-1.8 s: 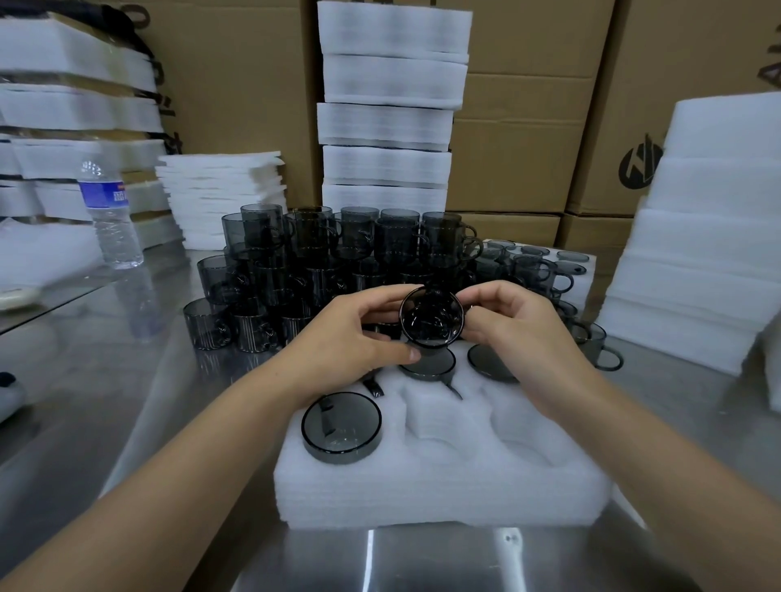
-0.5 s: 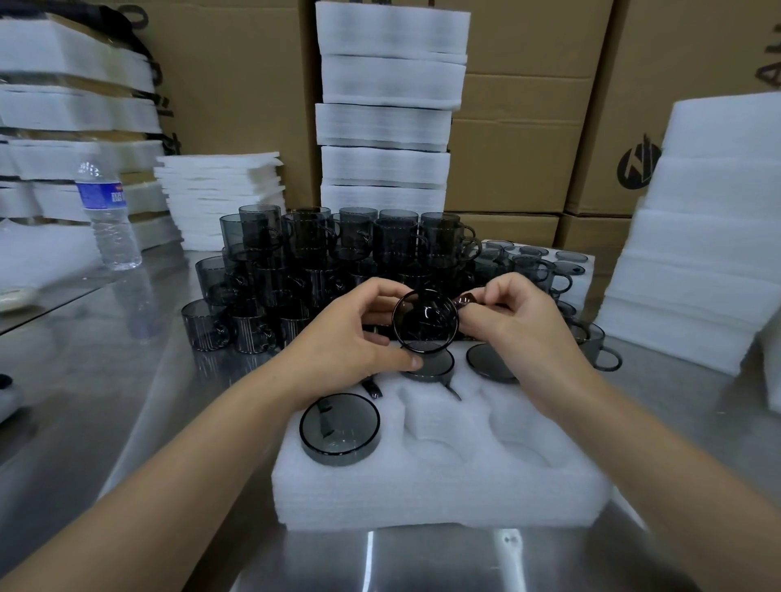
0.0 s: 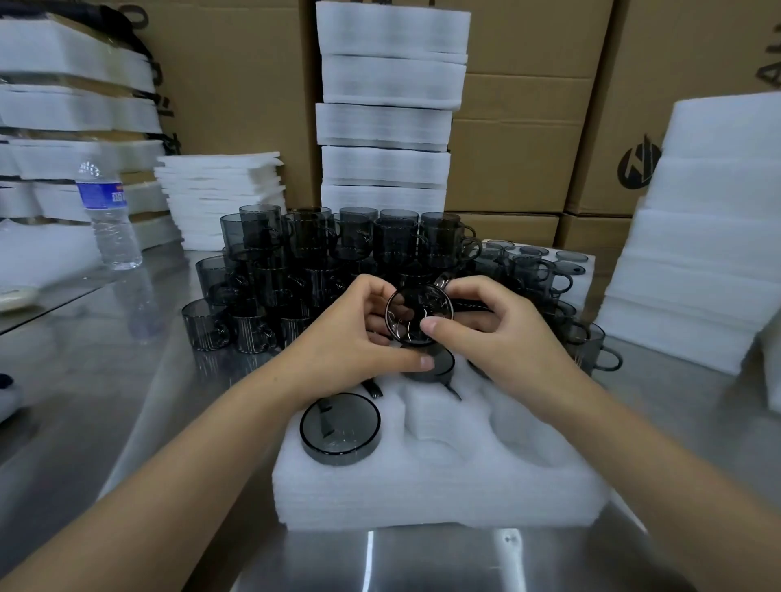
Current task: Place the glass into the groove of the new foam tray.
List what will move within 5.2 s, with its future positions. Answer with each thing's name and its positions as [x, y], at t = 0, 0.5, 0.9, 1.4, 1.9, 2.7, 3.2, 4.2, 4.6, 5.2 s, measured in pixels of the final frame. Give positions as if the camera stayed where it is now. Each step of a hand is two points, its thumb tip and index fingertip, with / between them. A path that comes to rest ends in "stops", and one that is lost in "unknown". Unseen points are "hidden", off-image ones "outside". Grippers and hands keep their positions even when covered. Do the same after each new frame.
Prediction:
smoky glass mug: [419, 314] [443, 364] [436, 414] [441, 416] [441, 423] [437, 434] [425, 429] stops
smoky glass mug: [442, 237] [442, 237] [442, 237] [442, 237] [442, 237] [442, 237] [442, 237] [462, 233] [446, 255] [437, 277]
left hand: [435, 366]/[406, 302] [371, 335]/[406, 312] [375, 330]/[408, 311] [397, 324]/[418, 319] [431, 407]/[437, 340] [426, 421]/[428, 360] [437, 403]/[431, 363] [424, 408]/[423, 369] [420, 405]/[421, 358] [381, 252]/[394, 272]
right hand: [420, 319]/[432, 298] [428, 328]/[433, 335] [412, 378]/[417, 386] [410, 387]/[432, 403] [416, 396]/[429, 402] [402, 403]/[391, 341] [429, 341]/[418, 332] [496, 242]/[490, 242] [488, 267]/[480, 268] [482, 284]/[468, 277]

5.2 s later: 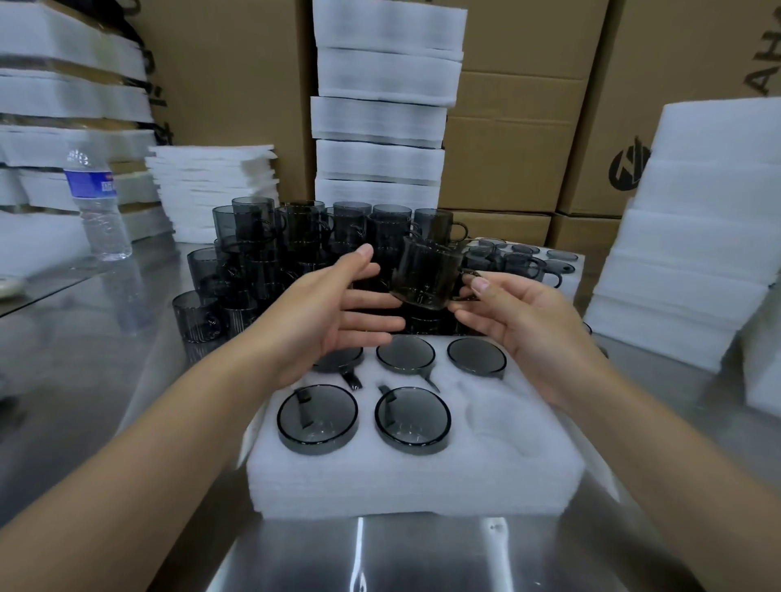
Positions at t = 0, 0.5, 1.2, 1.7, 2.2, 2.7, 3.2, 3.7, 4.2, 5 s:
smoky glass mug: [428, 272] [421, 298] [429, 305] [431, 306] [437, 314] [440, 318] [434, 312] stops
left hand: [373, 246]/[386, 266] [396, 275]/[414, 289] [420, 320]/[415, 287] [413, 328]/[415, 286] [419, 351]/[423, 300] [434, 361]/[432, 305] [437, 361]/[433, 301] [425, 359]/[429, 299] stops
right hand: [473, 279]/[459, 273] [462, 286]/[450, 275] [463, 288]/[452, 265] [463, 290]/[451, 265] [463, 287]/[456, 268] [462, 278]/[447, 289] [459, 289]/[436, 280] [463, 284]/[446, 278] stops

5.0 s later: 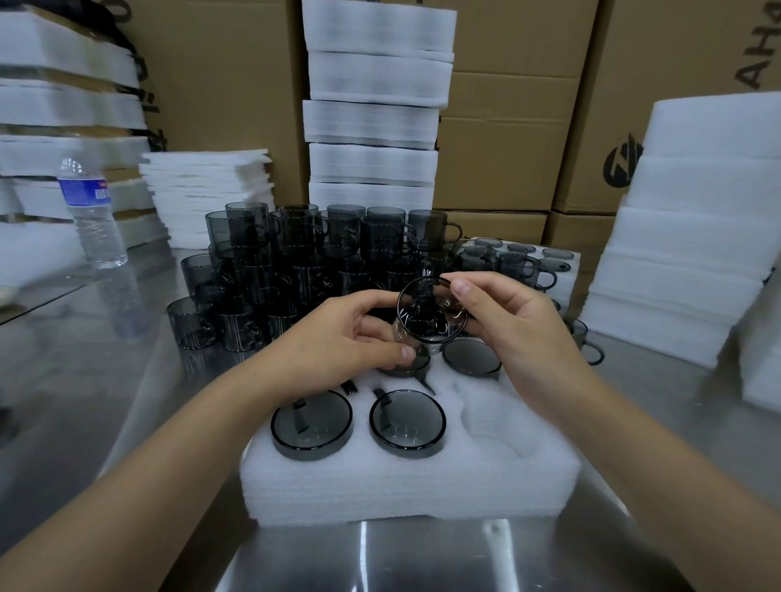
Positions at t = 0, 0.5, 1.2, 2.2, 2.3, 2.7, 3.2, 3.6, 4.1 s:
smoky glass mug: [431, 310] [428, 309] [506, 391] [503, 407] [504, 408] [500, 425] [501, 433] stops
left hand: [417, 358]/[420, 303] [417, 356]/[422, 301] [414, 349]/[424, 322] [413, 348]/[425, 324] [414, 347]/[423, 324] [413, 342]/[427, 323] [404, 329]/[405, 317] [401, 333]/[398, 332] [401, 330]/[403, 331]
right hand: [459, 285]/[437, 277] [449, 296]/[435, 273] [530, 420]/[474, 349] [528, 466]/[460, 377] [496, 416]/[443, 358] [429, 351]/[406, 301] [405, 390]/[390, 331] [413, 369]/[396, 328] [416, 373]/[395, 322]

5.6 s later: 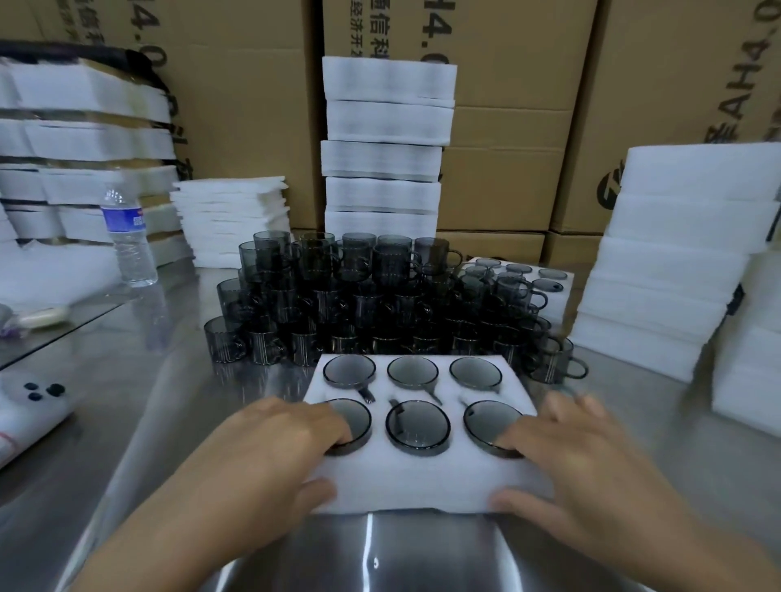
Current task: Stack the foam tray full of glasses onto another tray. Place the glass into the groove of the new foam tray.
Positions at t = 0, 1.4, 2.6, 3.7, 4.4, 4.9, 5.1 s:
smoky glass mug: [417, 426] [510, 247] stops
smoky glass mug: [494, 426] [545, 252] hidden [545, 256] stops
white foam tray with glasses: [417, 437] [507, 252] [510, 259] stops
white foam tray: [702, 173] [702, 173] [597, 152] [423, 423] stops
left hand: [366, 470]/[370, 430] [468, 206]/[478, 208] [355, 285]/[380, 280] [412, 375]/[428, 360] [421, 373]/[438, 365] [420, 367]/[437, 360] [420, 365]/[437, 358]
right hand: [487, 506]/[511, 466] [553, 264]/[549, 258] [568, 225]/[557, 184] [536, 392]/[503, 432] [398, 265]/[395, 239] [394, 260]/[401, 245] [393, 268]/[400, 256]

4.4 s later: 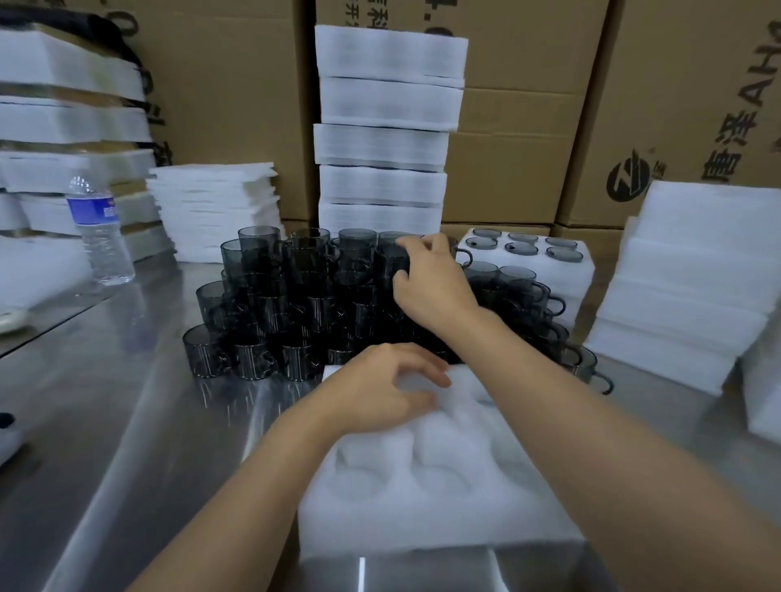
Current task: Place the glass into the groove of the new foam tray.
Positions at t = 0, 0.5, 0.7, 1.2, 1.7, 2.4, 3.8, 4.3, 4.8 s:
smoky glass mug: [392, 261] [396, 255] [399, 266] [422, 301] [433, 313] [428, 329] [386, 348] [363, 388] [358, 390]
left hand: [432, 395]/[451, 385] [430, 388]/[450, 381] [431, 385]/[451, 380] [394, 341]/[423, 316] [409, 309]/[427, 329] [395, 313]/[402, 286] [377, 338]/[389, 348] [351, 337]/[352, 355] [348, 347]/[360, 360]
right hand: [403, 268]/[399, 237] [399, 262]/[407, 246] [400, 274]/[408, 260] [417, 326]/[434, 309] [410, 338]/[437, 275] [394, 354]/[435, 299] [372, 376]/[383, 305] [366, 391]/[363, 323] [362, 396]/[354, 341]

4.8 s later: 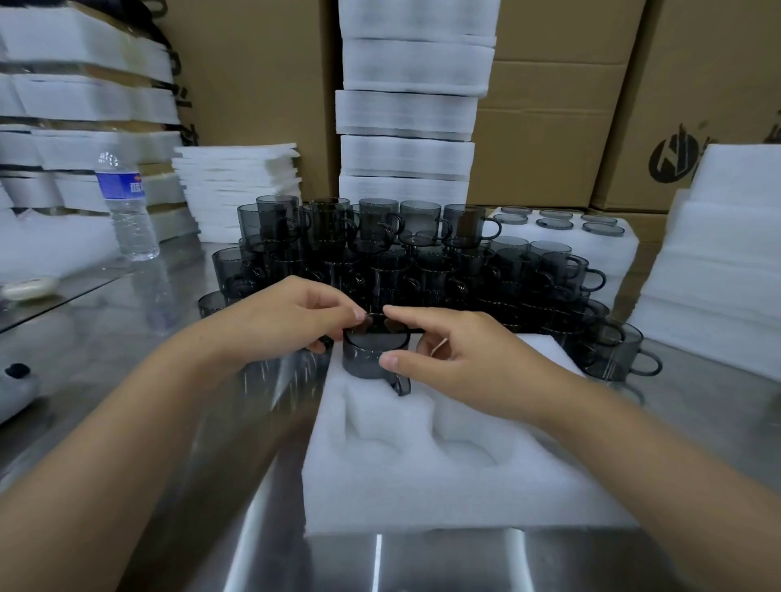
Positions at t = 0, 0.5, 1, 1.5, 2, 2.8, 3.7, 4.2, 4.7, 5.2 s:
smoky glass mug: [375, 348] [369, 357] [371, 357] [371, 355] [388, 363] stops
smoky glass mug: [377, 223] [377, 223] [377, 223] [377, 223] [382, 222] [414, 256] [436, 262] [449, 277] stops
left hand: [365, 308]/[378, 323] [368, 340]/[380, 339] [369, 342]/[383, 337] [377, 297]/[398, 287] [381, 220]/[380, 200] [401, 276]/[423, 255] [418, 284]/[436, 272] [459, 327]/[444, 231] [460, 324]/[446, 244] [454, 325]/[444, 247]
right hand: [378, 355]/[372, 300] [373, 376]/[361, 350] [381, 367]/[369, 357] [381, 365]/[375, 341] [385, 362]/[377, 338] [475, 267]/[467, 280] [461, 251]/[468, 254] [477, 244]/[473, 255] [477, 247]/[468, 257] [485, 250]/[463, 256]

